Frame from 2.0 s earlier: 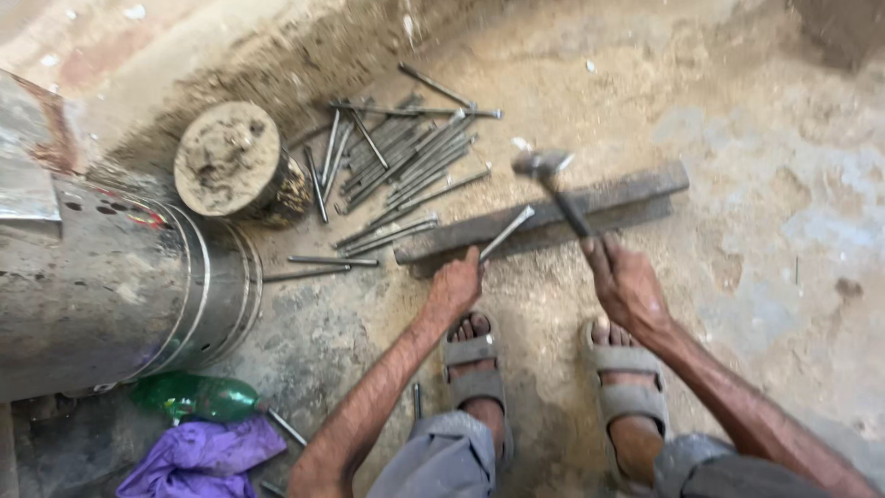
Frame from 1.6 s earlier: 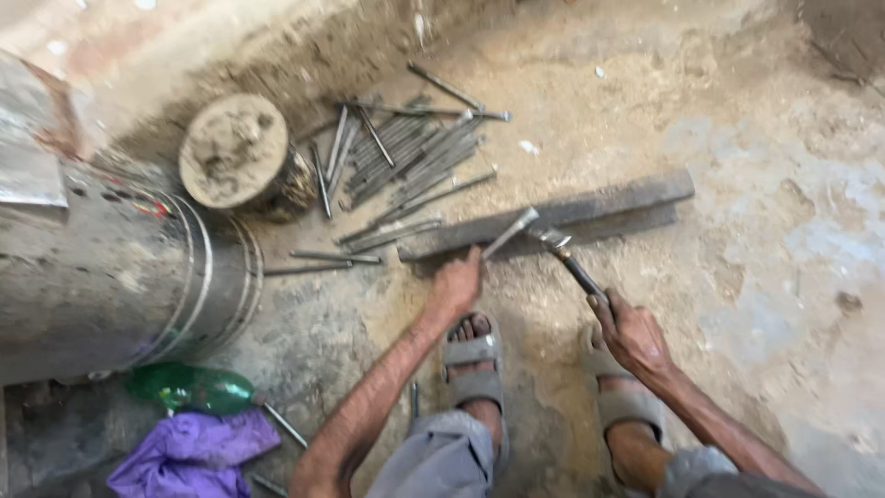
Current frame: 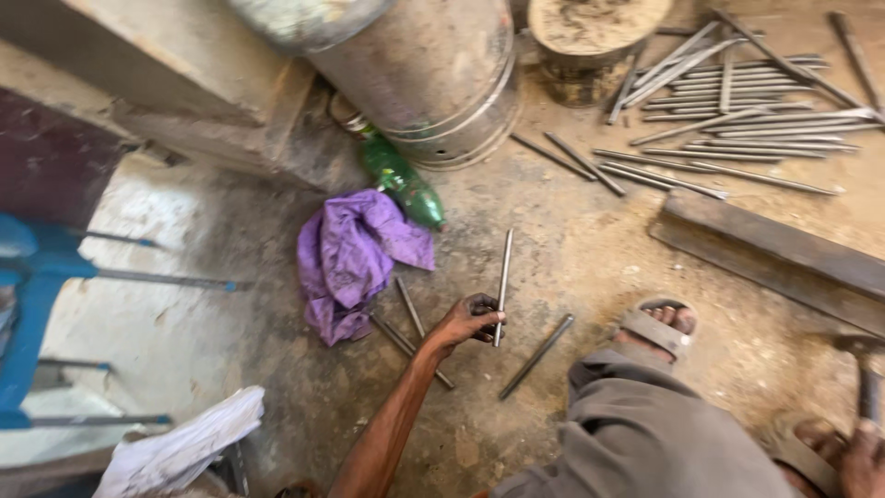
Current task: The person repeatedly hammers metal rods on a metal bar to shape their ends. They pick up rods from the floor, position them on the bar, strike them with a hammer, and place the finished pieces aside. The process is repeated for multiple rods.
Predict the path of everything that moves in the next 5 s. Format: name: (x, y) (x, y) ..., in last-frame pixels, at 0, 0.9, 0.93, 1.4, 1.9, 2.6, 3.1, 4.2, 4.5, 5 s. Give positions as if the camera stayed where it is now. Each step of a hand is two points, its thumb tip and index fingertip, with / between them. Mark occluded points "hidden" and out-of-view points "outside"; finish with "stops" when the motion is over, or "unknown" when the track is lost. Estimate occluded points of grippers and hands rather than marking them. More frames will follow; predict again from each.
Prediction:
hammer with dark handle: (867, 385) (805, 393) (805, 392) (800, 390) (797, 389) (836, 343) outside (858, 338) (860, 344) outside
steel rod: (503, 286) (782, 304) (782, 305) (776, 338) (736, 292) (751, 266) (767, 268) (763, 267) (769, 276) (766, 275)
left hand: (503, 313)/(498, 312) (720, 320)/(791, 288) (719, 320)/(783, 293) (742, 331)/(760, 312) (684, 292)/(682, 307) (692, 267)/(669, 262) (703, 271)/(679, 261) (702, 268)/(688, 257) (694, 278)/(686, 262) (699, 282)/(673, 271)
right hand: (844, 408)/(846, 437) (803, 432)/(790, 448) (802, 432)/(789, 448) (798, 430)/(778, 449) (797, 428)/(776, 446) (835, 398)/(814, 411) outside (851, 383)/(843, 403) (849, 390)/(828, 410) outside

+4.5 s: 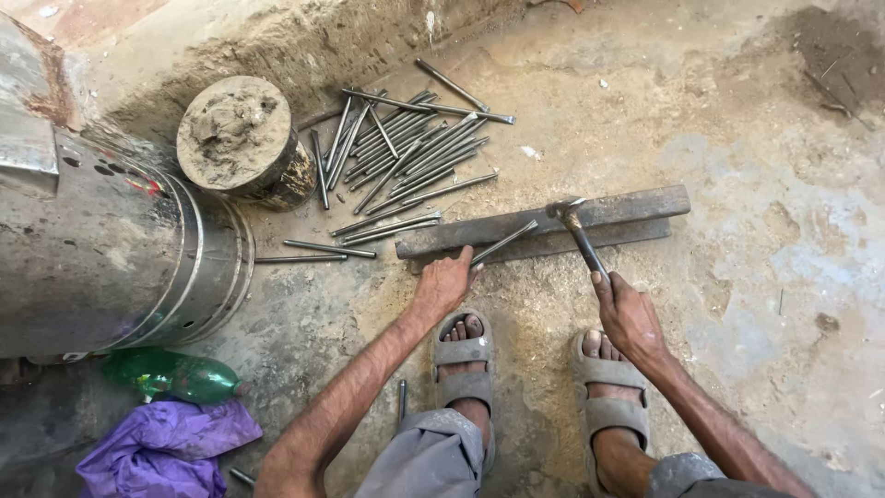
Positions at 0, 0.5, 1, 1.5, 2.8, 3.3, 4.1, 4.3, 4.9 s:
hammer with dark handle: (584, 243) (642, 137) (606, 185) (581, 249) (577, 245) (570, 254) (562, 249) (558, 253) (564, 216)
steel rod: (501, 245) (500, 244) (503, 240) (504, 237) (497, 272) (486, 304) (492, 248) (492, 246) (496, 241)
left hand: (476, 268)/(464, 260) (481, 268)/(463, 271) (474, 268)/(463, 271) (481, 281)/(473, 278) (469, 291)/(474, 268) (487, 311)/(479, 308) (472, 266)/(457, 268) (466, 259)/(450, 266) (472, 257)/(458, 258)
right hand: (598, 278)/(603, 296) (660, 222)/(639, 227) (632, 236)/(632, 256) (598, 289)/(611, 298) (591, 275)/(604, 292) (582, 284)/(590, 301) (581, 285)/(586, 295) (576, 284)/(584, 296) (587, 254)/(588, 272)

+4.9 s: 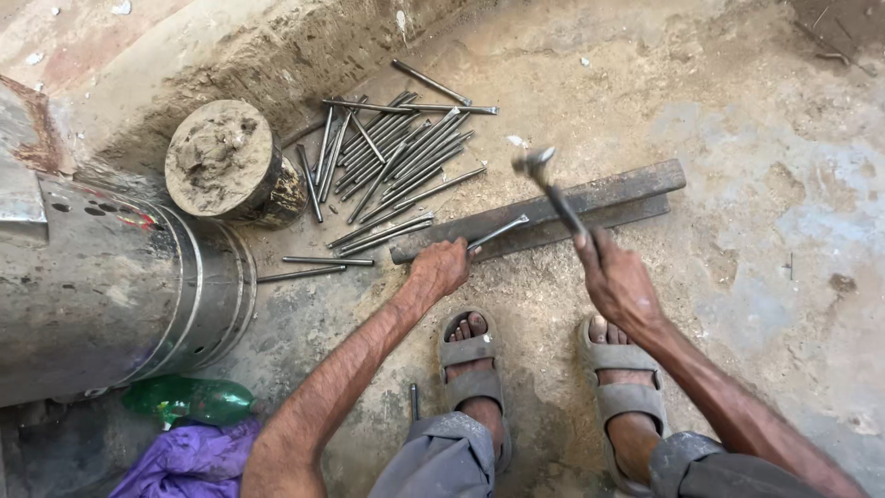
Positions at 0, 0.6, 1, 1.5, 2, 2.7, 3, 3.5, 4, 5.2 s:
hammer with dark handle: (559, 202) (579, 208) (573, 231) (586, 231) (583, 227) (559, 234) (585, 220) (572, 235) (595, 218) (581, 229)
steel rod: (495, 234) (506, 236) (477, 293) (506, 238) (507, 233) (501, 236) (507, 234) (502, 235) (500, 232) (508, 234)
left hand: (472, 252)/(459, 255) (479, 258)/(464, 269) (473, 300)/(470, 299) (493, 265)/(484, 256) (487, 261)/(476, 258) (484, 261)/(475, 257) (478, 263)/(475, 256) (481, 257)/(475, 253) (481, 261)/(467, 252) (474, 265)/(472, 260)
right hand: (585, 239)/(589, 256) (597, 250)/(607, 253) (591, 264)/(602, 274) (600, 266)/(601, 284) (599, 252)/(603, 255) (588, 267)/(599, 281) (608, 259)/(611, 273) (596, 265)/(604, 274) (617, 258)/(620, 277) (597, 258)/(602, 266)

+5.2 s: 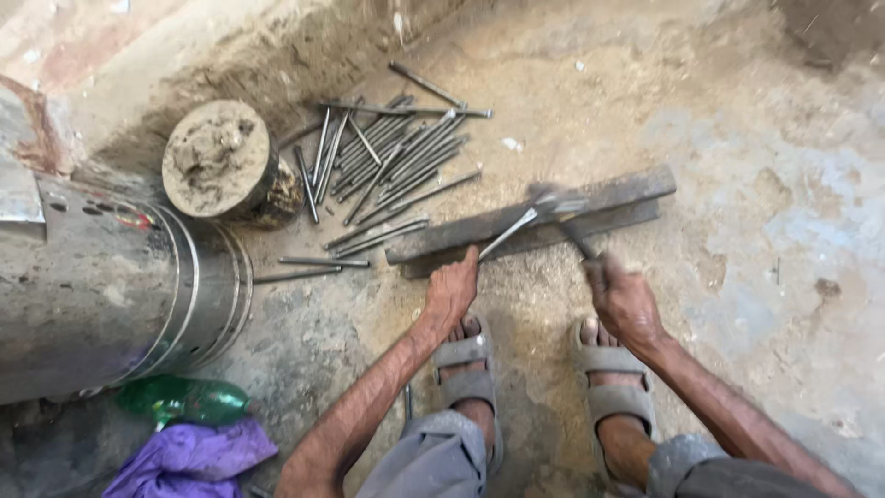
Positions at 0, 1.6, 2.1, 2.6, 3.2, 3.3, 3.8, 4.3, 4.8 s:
hammer with dark handle: (574, 232) (638, 217) hidden hidden (623, 223) (618, 226) (675, 207) (779, 60) (603, 209)
steel rod: (503, 237) hidden hidden hidden (330, 182) stops
steel rod: hidden hidden (311, 485) (339, 438) (503, 240) (500, 240) (502, 240) (496, 236) (495, 233)
left hand: (469, 267)/(467, 262) (403, 382)/(389, 373) (346, 463)/(329, 486) (360, 444)/(372, 432) (477, 268)/(471, 267) (472, 272)/(465, 271) (476, 274)/(469, 275) (478, 261)/(467, 263) (472, 258)/(463, 255)
right hand: (590, 261)/(595, 269) (644, 250)/(649, 264) unknown

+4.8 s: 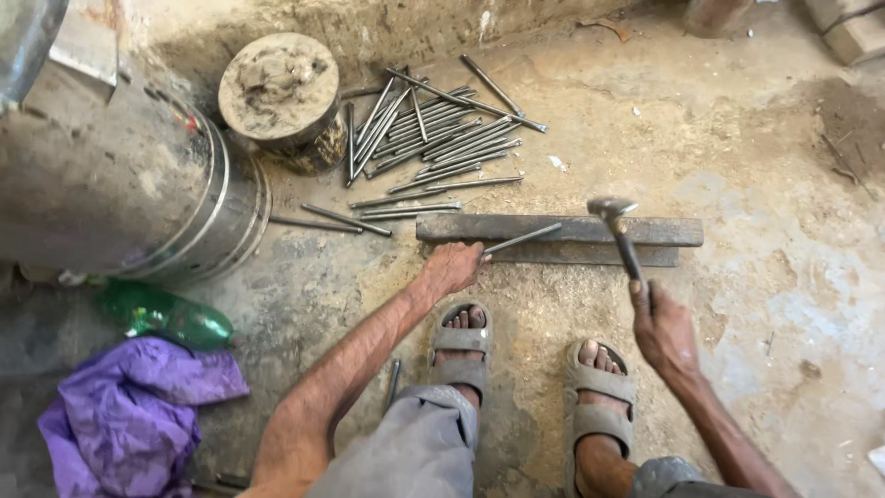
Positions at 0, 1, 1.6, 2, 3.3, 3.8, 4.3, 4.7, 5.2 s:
hammer with dark handle: (624, 246) (587, 257) (615, 252) (632, 218) (614, 265) (583, 251) (588, 255) (612, 239) (576, 262)
right hand: (636, 283)/(637, 305) (611, 273)/(611, 296) (623, 292)/(624, 315) (652, 266)/(643, 285) (621, 291)/(627, 314) (594, 270)/(597, 297) (607, 273)/(607, 296) (611, 275)/(618, 288) (602, 285)/(606, 293)

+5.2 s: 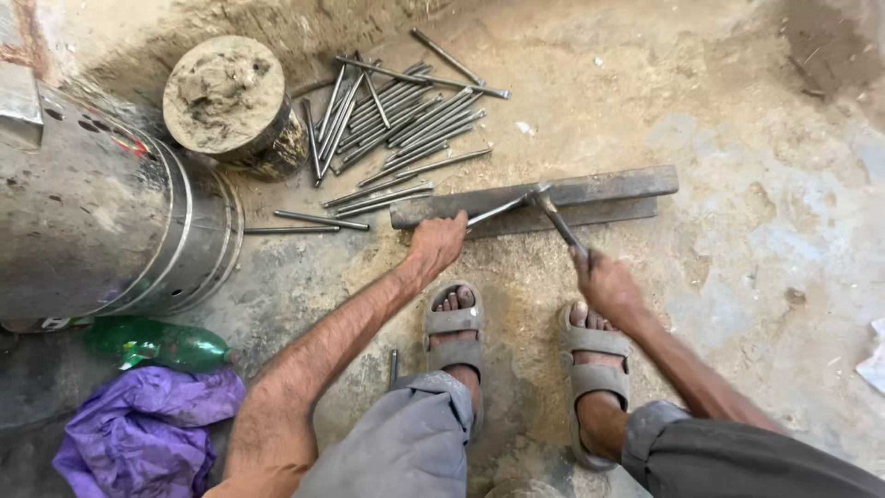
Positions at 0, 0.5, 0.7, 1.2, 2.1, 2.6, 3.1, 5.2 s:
hammer with dark handle: (559, 224) (565, 229) (563, 232) (573, 230) (578, 224) (573, 224) (566, 232) hidden
steel rod: (494, 212) (482, 266) (480, 261) (499, 252) (506, 250) (497, 245) (500, 236) outside
left hand: (458, 225)/(453, 225) (476, 280)/(469, 272) (476, 276)/(467, 271) (488, 276)/(480, 268) (494, 277)/(486, 275) (488, 277)/(477, 274) (481, 262)/(485, 273) outside
right hand: (586, 243)/(593, 250) (578, 255)/(587, 269) (576, 256)/(584, 273) (583, 252)/(589, 263) (588, 248)/(595, 259) (584, 250)/(589, 265) (577, 258)/(581, 278) unknown

